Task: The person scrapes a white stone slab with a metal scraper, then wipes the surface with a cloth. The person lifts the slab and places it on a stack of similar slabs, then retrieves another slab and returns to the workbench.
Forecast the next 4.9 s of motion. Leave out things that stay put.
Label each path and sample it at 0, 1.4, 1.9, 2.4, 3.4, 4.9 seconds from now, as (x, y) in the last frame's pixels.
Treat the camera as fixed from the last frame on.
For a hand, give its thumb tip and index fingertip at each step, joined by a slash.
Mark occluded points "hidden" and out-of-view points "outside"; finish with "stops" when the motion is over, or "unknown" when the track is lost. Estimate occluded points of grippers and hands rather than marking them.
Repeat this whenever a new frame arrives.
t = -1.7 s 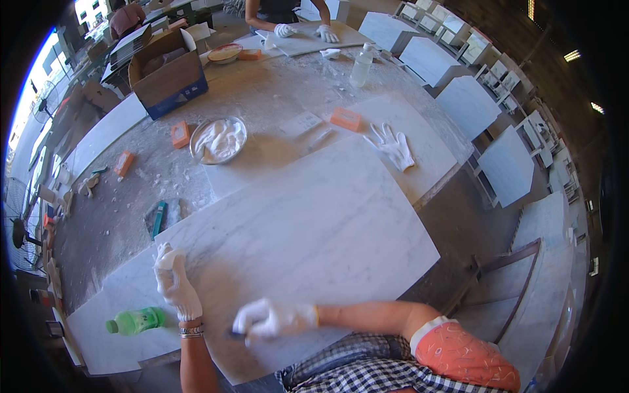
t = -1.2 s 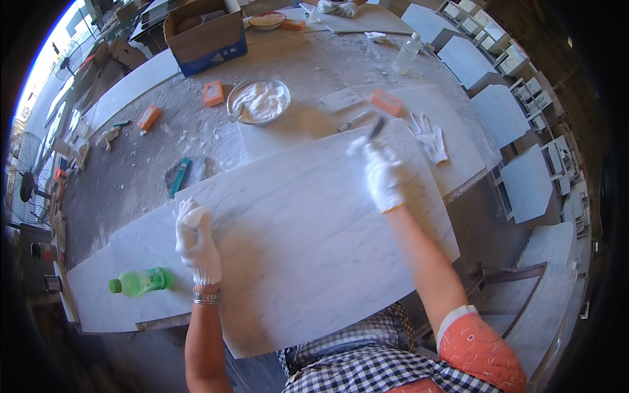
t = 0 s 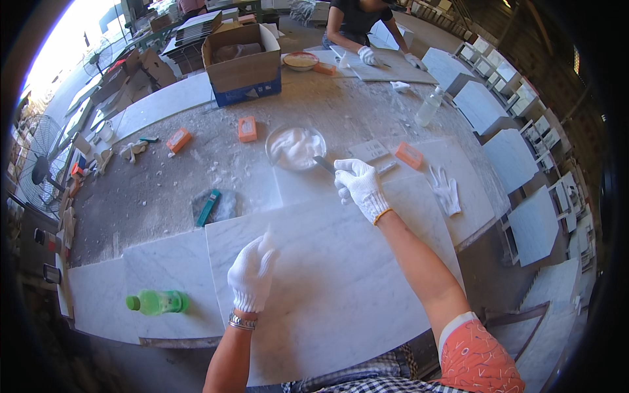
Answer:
metal scraper blade: (325, 164) (355, 244) (344, 253) (343, 252) (344, 253) (359, 249)
small white glue bottle: (265, 246) (263, 251) (300, 283) (303, 278) (312, 273) (320, 265)
left hand: (272, 253)/(261, 241) (268, 261)/(258, 249) (303, 291)/(293, 283) (305, 288)/(294, 283) (315, 283)/(301, 280) (321, 272)/(304, 274)
right hand: (337, 174)/(335, 164) (369, 256)/(367, 244) (356, 275)/(355, 257) (355, 275)/(352, 259) (355, 276)/(353, 261) (367, 272)/(370, 257)

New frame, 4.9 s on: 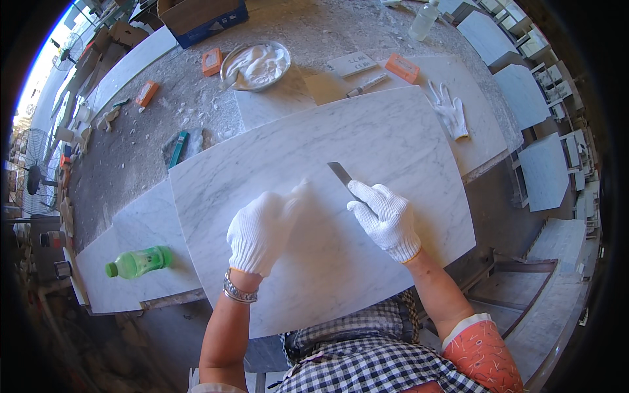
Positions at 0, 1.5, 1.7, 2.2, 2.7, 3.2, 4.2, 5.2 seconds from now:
metal scraper blade: (341, 175) (332, 150) (294, 103) (280, 81) (320, 131) (349, 205) (340, 211) (357, 206)
small white glue bottle: (297, 196) (244, 183) (254, 183) (259, 183) (254, 173) (278, 222) (307, 231) (314, 225)
left hand: (297, 206)/(279, 209) (252, 191)/(246, 179) (257, 195)/(249, 182) (263, 194)/(252, 182) (257, 188)/(249, 177) (278, 234)/(270, 221) (301, 246)/(289, 239) (311, 237)/(295, 234)
right hand: (354, 204)/(355, 184) (347, 181)/(347, 160) (309, 127)/(309, 107) (287, 98)/(288, 84) (337, 157)/(337, 137) (364, 234)/(362, 217) (353, 245)/(352, 227) (366, 236)/(371, 218)

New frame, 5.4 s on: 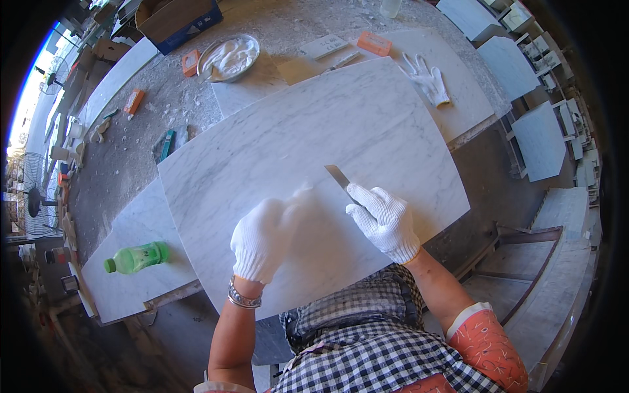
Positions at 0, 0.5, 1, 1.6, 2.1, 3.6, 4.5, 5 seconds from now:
metal scraper blade: (338, 177) (315, 139) (248, 74) (252, 75) (308, 148) (279, 302) (278, 306) (287, 299)
small white glue bottle: (300, 201) (204, 185) (219, 184) (220, 179) (317, 231) (249, 314) (257, 318) (262, 318)
left hand: (291, 212)/(279, 210) (217, 191)/(207, 176) (229, 189)/(217, 175) (231, 186)/(218, 172) (318, 243)/(312, 225) (258, 324)/(245, 313) (265, 330)/(252, 319) (266, 330)/(256, 320)
right hand: (352, 207)/(354, 188) (333, 168)/(333, 146) (259, 89)/(260, 76) (264, 89)/(264, 77) (330, 172)/(324, 153) (308, 315)/(293, 305) (308, 318)/(293, 310) (311, 317)/(300, 305)

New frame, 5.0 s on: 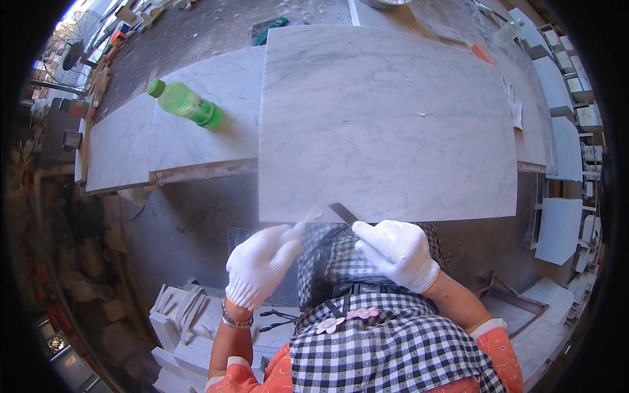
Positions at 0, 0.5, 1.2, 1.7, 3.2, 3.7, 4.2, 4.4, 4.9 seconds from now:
metal scraper blade: (345, 214) (346, 212) (348, 211) (327, 226) (511, 131) (503, 131) stops
small white glue bottle: (297, 230) (299, 229) (303, 226) (233, 210) (264, 107) (333, 33) (369, 17) (375, 14) (375, 14)
left hand: (297, 245)/(287, 230) (299, 244)/(287, 232) (300, 244)/(290, 229) (237, 222)/(229, 199) (259, 120)/(253, 102) (333, 51)/(326, 40) (358, 29)/(347, 16) (349, 41)/(337, 17) (391, 89)/(375, 51)
right hand: (359, 245)/(357, 225) (363, 242)/(362, 224) (363, 242)/(362, 223) (349, 259)/(343, 233) (505, 139)/(506, 131) (500, 146)/(503, 139) stops

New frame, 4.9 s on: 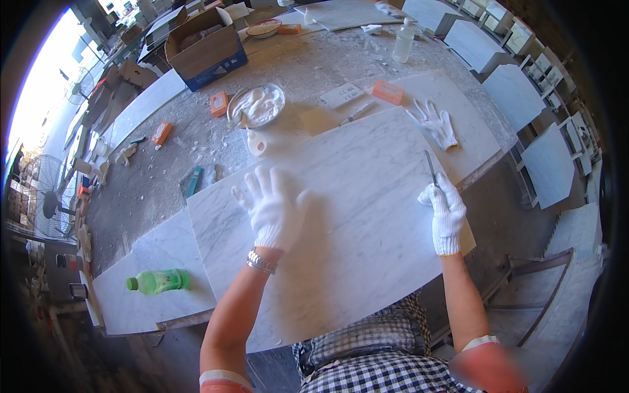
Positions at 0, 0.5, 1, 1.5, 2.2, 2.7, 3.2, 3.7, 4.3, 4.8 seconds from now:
metal scraper blade: (430, 169) (429, 168) (428, 166) (426, 166) (424, 164) (423, 166) (307, 300) (323, 266) (355, 276) (370, 257)
left hand: (306, 200)/(277, 173) (317, 227)/(286, 187) (328, 218)/(299, 187) (324, 241)/(301, 210) (311, 215)/(277, 187) (418, 341)/(425, 315) (325, 300)/(326, 299) (234, 280)/(254, 273) (247, 326)/(223, 309) (294, 331)/(240, 313)
right hand: (433, 190)/(435, 175) (432, 188)/(434, 174) (431, 188)/(433, 173) (429, 187)/(431, 172) (427, 186)/(429, 171) (425, 186)/(427, 172) (336, 315)/(329, 295) (351, 276)/(342, 263) (364, 279)/(361, 270) (370, 271)/(365, 265)

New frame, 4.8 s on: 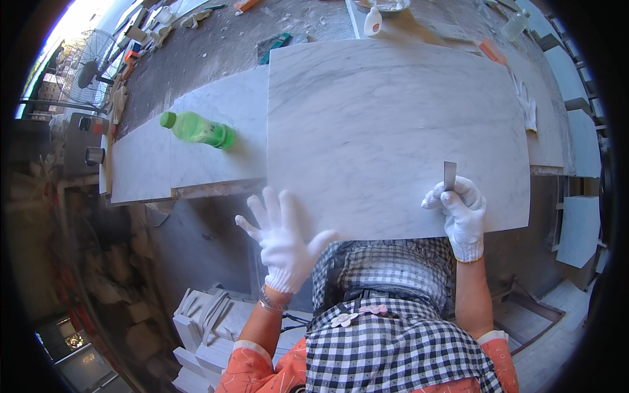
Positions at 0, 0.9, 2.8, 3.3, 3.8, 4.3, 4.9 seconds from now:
metal scraper blade: (449, 177) (451, 172) (423, 100) (418, 98) (404, 99) (458, 112) (437, 134)
left hand: (331, 232)/(281, 191) (400, 281)/(401, 246) (360, 99)/(335, 65) (365, 100)/(335, 65) (364, 100)/(335, 65) (402, 119)/(384, 79) (341, 111)/(322, 78)
right hand: (442, 193)/(441, 184) (445, 194)/(444, 181) (436, 119)/(434, 100) (430, 115)/(425, 96) (424, 114)/(416, 97) (464, 132)/(464, 112) (446, 155)/(445, 133)

